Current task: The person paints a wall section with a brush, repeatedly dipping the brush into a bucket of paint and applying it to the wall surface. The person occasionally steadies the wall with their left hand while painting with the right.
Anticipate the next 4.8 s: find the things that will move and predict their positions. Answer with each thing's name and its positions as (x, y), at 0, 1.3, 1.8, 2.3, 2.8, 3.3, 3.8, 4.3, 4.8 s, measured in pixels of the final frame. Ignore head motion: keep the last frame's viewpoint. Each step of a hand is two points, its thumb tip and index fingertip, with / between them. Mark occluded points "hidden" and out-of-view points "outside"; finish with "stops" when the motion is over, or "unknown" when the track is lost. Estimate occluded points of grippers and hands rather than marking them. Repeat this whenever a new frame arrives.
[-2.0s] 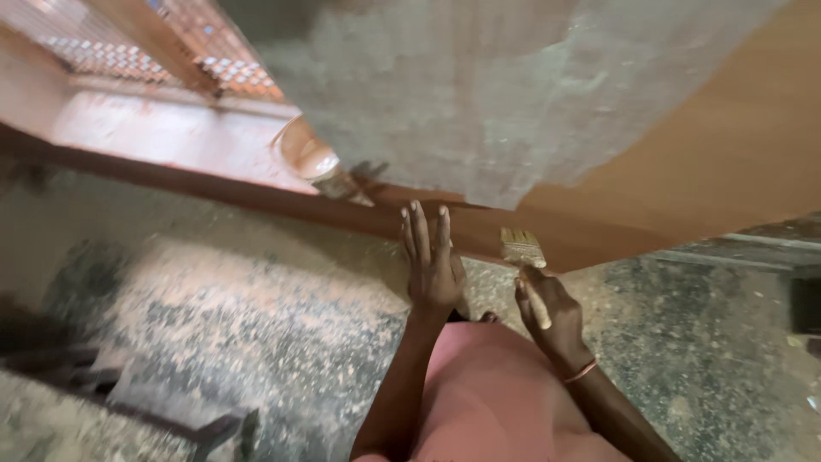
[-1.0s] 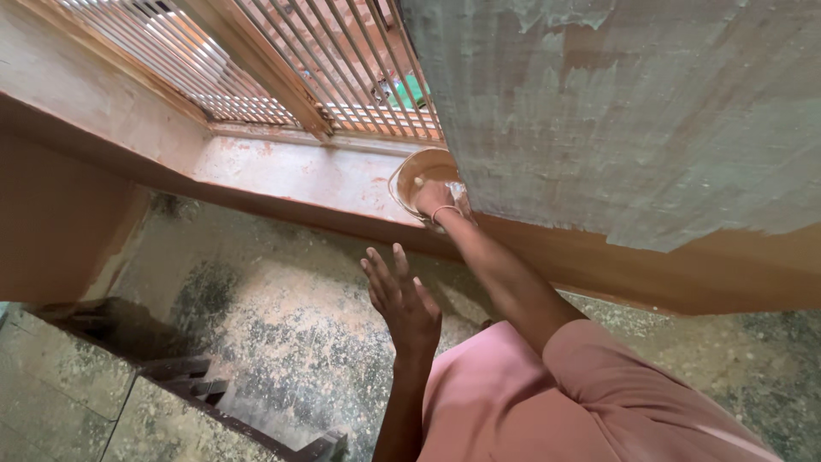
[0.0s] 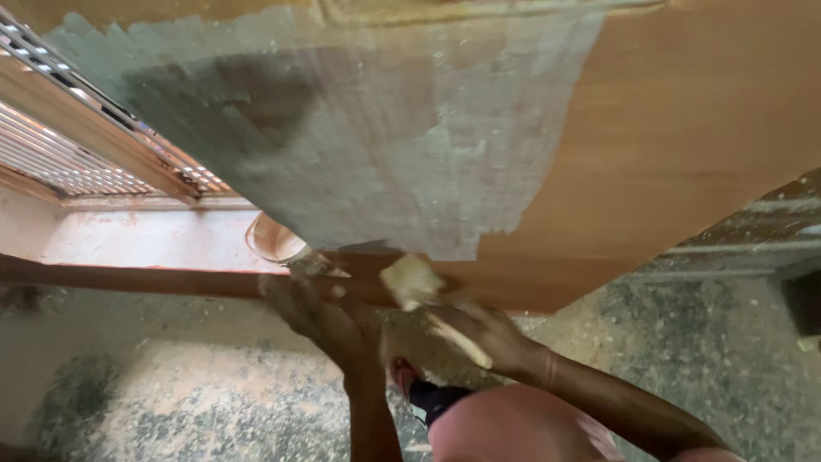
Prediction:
wide paintbrush with wooden handle: (426, 303) (666, 167) (590, 251) (679, 154) (568, 259) (696, 141) (569, 267) (592, 227) (726, 150)
left hand: (340, 287)/(295, 268) (508, 142)/(516, 79) (499, 170)/(501, 118) (507, 185)/(512, 135) (502, 200)/(508, 152) (500, 217)/(506, 168) (503, 220)/(500, 175) (497, 233)/(498, 185) (500, 235)/(500, 193)
right hand: (452, 339)/(433, 307) (626, 235)/(666, 200) (609, 279)/(589, 254) (669, 224)/(678, 183) (598, 280)/(567, 262) (680, 223)/(698, 172) (582, 299)/(566, 274) (603, 268)/(596, 237) (709, 218)/(726, 171)

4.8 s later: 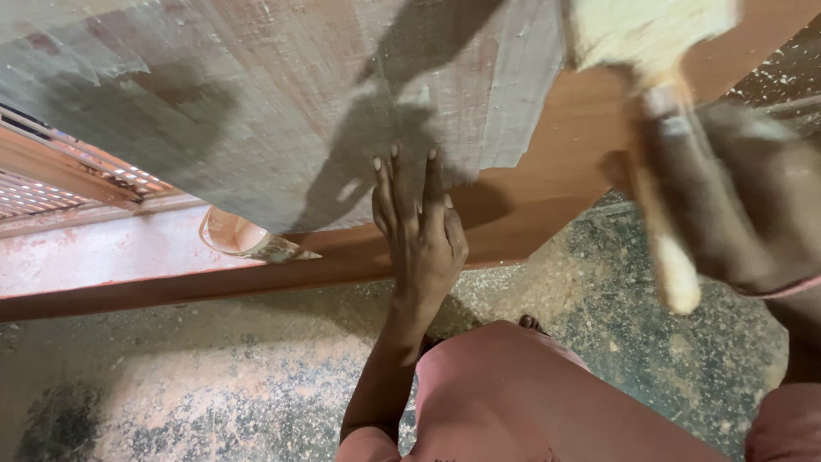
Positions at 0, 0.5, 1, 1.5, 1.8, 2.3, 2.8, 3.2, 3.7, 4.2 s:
wide paintbrush with wooden handle: (654, 77) (517, 227) (517, 219) (527, 219) (512, 251) (533, 251) (503, 264) (481, 231) (490, 263) (506, 229)
left hand: (444, 198)/(433, 154) (441, 206)/(428, 160) (453, 219)/(444, 176) (452, 229)/(442, 185) (449, 237)/(438, 194) (441, 245)/(429, 203) (434, 246)/(415, 207) (447, 247)/(428, 208) stops
right hand: (642, 155)/(655, 101) (522, 262)/(513, 239) (519, 261)/(515, 225) (516, 260)/(520, 239) (509, 281)/(509, 258) (585, 310)/(539, 271) (517, 301)/(526, 274) (485, 259)/(487, 241) (492, 268)/(485, 277) (509, 252)/(502, 246)

